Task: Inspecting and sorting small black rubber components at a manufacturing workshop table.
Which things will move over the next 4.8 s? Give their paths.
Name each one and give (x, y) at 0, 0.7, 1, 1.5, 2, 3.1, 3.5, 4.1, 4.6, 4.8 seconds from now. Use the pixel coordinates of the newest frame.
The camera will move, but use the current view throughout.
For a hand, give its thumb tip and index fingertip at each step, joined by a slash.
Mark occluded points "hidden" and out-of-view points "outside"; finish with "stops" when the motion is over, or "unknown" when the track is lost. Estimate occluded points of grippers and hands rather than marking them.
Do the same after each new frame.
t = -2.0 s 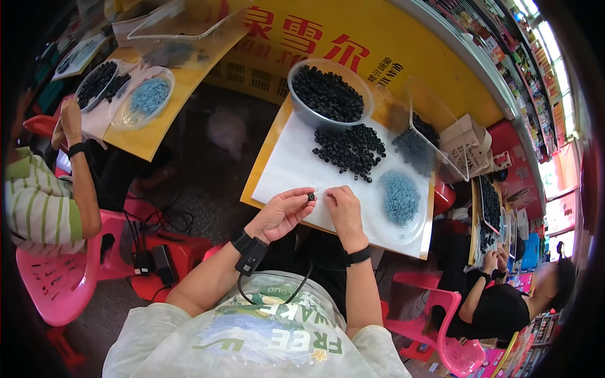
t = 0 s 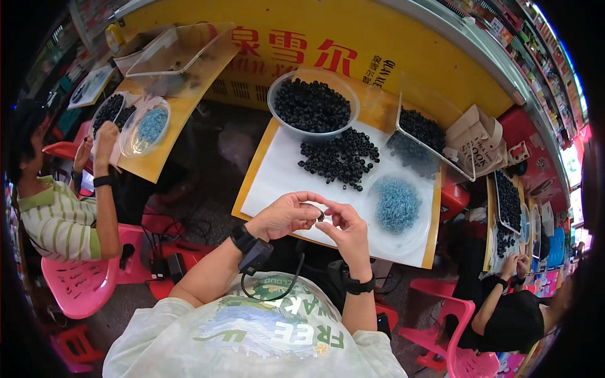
black rubber cap: hidden hidden hidden (347, 185) (315, 214) (323, 220) (312, 216) (307, 205) stops
tiny black insert: hidden hidden hidden hidden hidden hidden hidden (340, 188) (340, 199) (329, 198)
left hand: (317, 212)/(324, 202) (310, 213)/(322, 212) (304, 205)/(317, 207) (306, 206)/(316, 204) (310, 213)/(315, 210) (316, 221)/(324, 217) (305, 216)/(312, 213) (300, 204)/(305, 199) stops
right hand: (319, 224)/(323, 212) (334, 217)/(332, 206) (411, 147)/(421, 132) (353, 192)/(351, 190) (389, 232)/(390, 227) (327, 227)/(331, 221) (337, 202)/(339, 197) (342, 194)/(342, 186) (333, 198)/(334, 195) (330, 201)/(330, 197)

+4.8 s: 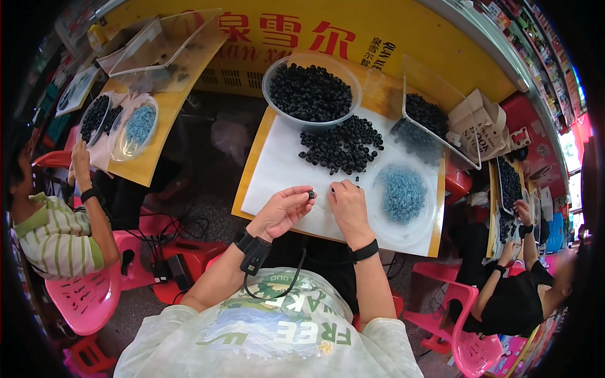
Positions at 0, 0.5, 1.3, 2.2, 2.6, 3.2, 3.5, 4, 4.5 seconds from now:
black rubber cap: (311, 194) (316, 195) (320, 205) hidden hidden hidden hidden hidden hidden
black rubber cap: (357, 189) (357, 189) (357, 189) (357, 189) (358, 190) (318, 208) (316, 204) (320, 208) (343, 209)
tiny black insert: (333, 190) (323, 199) hidden hidden hidden hidden hidden hidden hidden
left hand: (304, 195)/(310, 189) (307, 195)/(311, 189) (313, 203)/(320, 197) (308, 202)/(322, 203) (303, 198)/(313, 196) (310, 206)/(314, 202) (309, 205)/(313, 200) (314, 207)/(318, 201) (335, 210)/(342, 202)
right hand: (334, 193)/(334, 188) (325, 204)/(326, 198) (319, 215)/(325, 207) (382, 169)/(382, 155) (358, 192)/(359, 186) (341, 223)/(343, 211) (409, 227)/(411, 226) (405, 229)/(407, 226) (356, 217)/(358, 209)

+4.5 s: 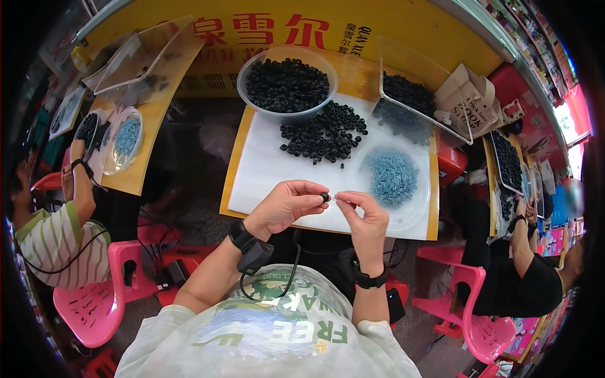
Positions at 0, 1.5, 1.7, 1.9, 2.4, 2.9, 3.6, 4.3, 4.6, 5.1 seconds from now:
black rubber cap: (325, 197) (291, 188) (297, 185) (297, 185) (298, 189) (301, 207) (298, 203) hidden hidden hidden
black rubber cap: hidden hidden hidden hidden hidden hidden hidden hidden (329, 163) (308, 188)
tiny black insert: (342, 165) (329, 169) (314, 184) (306, 188) hidden hidden hidden hidden hidden hidden
left hand: (319, 198)/(325, 191) (288, 190)/(293, 184) (291, 186)/(296, 180) (292, 186)/(296, 179) (293, 188)/(299, 182) (298, 205)/(305, 190) (292, 199)/(305, 195) (285, 181)/(299, 180) (289, 184)/(299, 180) (300, 187)/(306, 183)
right hand: (341, 203)/(342, 195) (335, 173)/(334, 168) (318, 189)/(318, 181) (310, 194)/(311, 185) (304, 199)/(307, 190) (303, 216)/(301, 199) (304, 209)/(301, 196) (338, 164)/(343, 159) (329, 170)/(333, 161) (311, 194)/(313, 185)

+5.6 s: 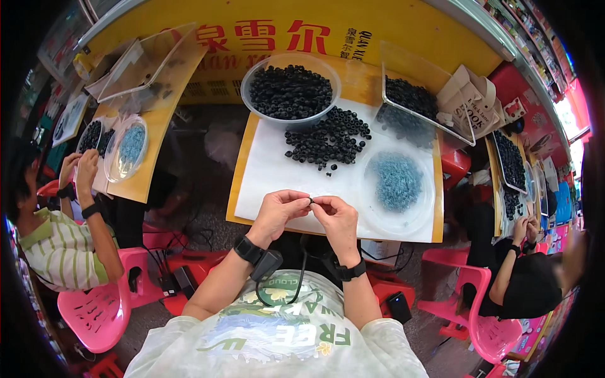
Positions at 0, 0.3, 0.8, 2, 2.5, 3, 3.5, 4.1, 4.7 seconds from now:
black rubber cap: (311, 201) (296, 189) hidden (314, 195) (310, 194) (306, 194) (310, 196) (313, 197) (309, 204)
tiny black insert: hidden (329, 185) (329, 187) (329, 187) (330, 187) (331, 188) (317, 196) hidden hidden
left hand: (305, 200)/(307, 197) (292, 190)/(294, 186) unknown
right hand: (315, 206)/(317, 201) (331, 191)/(333, 185) (379, 186)/(376, 177) (337, 190)/(333, 184) (316, 200)/(316, 193) (334, 191)/(334, 183) (322, 199)/(320, 190) (318, 203)/(318, 196) (312, 212)/(315, 202)

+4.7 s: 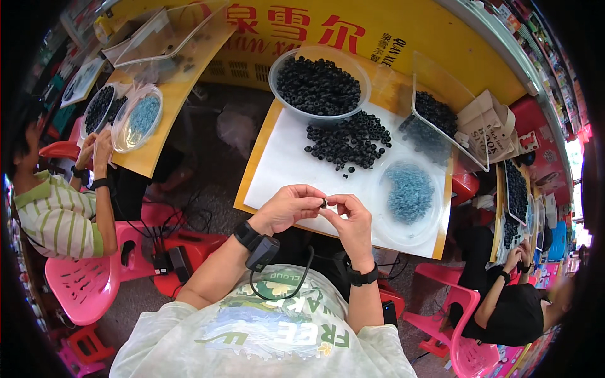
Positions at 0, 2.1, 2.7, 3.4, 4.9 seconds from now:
black rubber cap: (352, 170) (316, 195) (315, 197) hidden (316, 193)
left hand: (319, 200)/(324, 195) (309, 192)/(315, 189) (309, 194)/(316, 191) (341, 191)/(345, 184) (309, 194)/(315, 186)
right hand: (325, 212)/(330, 202) (389, 196)/(387, 188) (382, 195)/(383, 189) (360, 191)/(355, 185) (324, 200)/(326, 193)

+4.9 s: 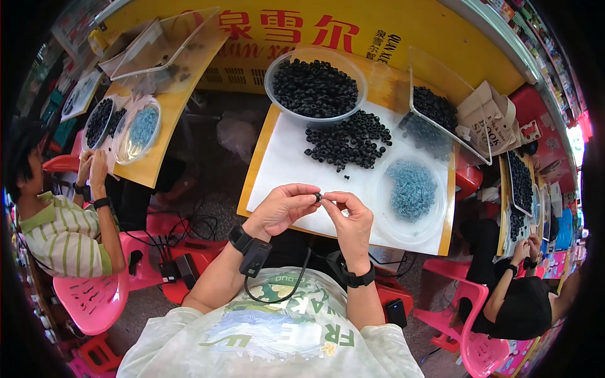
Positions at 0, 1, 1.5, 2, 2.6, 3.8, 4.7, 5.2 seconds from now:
black rubber cap: (318, 197) (303, 190) (318, 195) (318, 197) (313, 218) (312, 211) (315, 212) (317, 212)
tiny black insert: (347, 177) (340, 182) (324, 198) hidden hidden (316, 214) hidden hidden
left hand: (310, 197)/(316, 190) (298, 193)/(301, 185) (311, 196)/(315, 188) (312, 199)/(317, 192) (309, 217)/(316, 203) (305, 211)/(310, 206) (309, 213)/(313, 206) (311, 213)/(314, 207)
right hand: (325, 203)/(327, 196) (342, 186)/(344, 181) (329, 202)/(329, 193) (322, 206)/(322, 202) (312, 227)/(311, 212) (319, 222)/(324, 214) stops

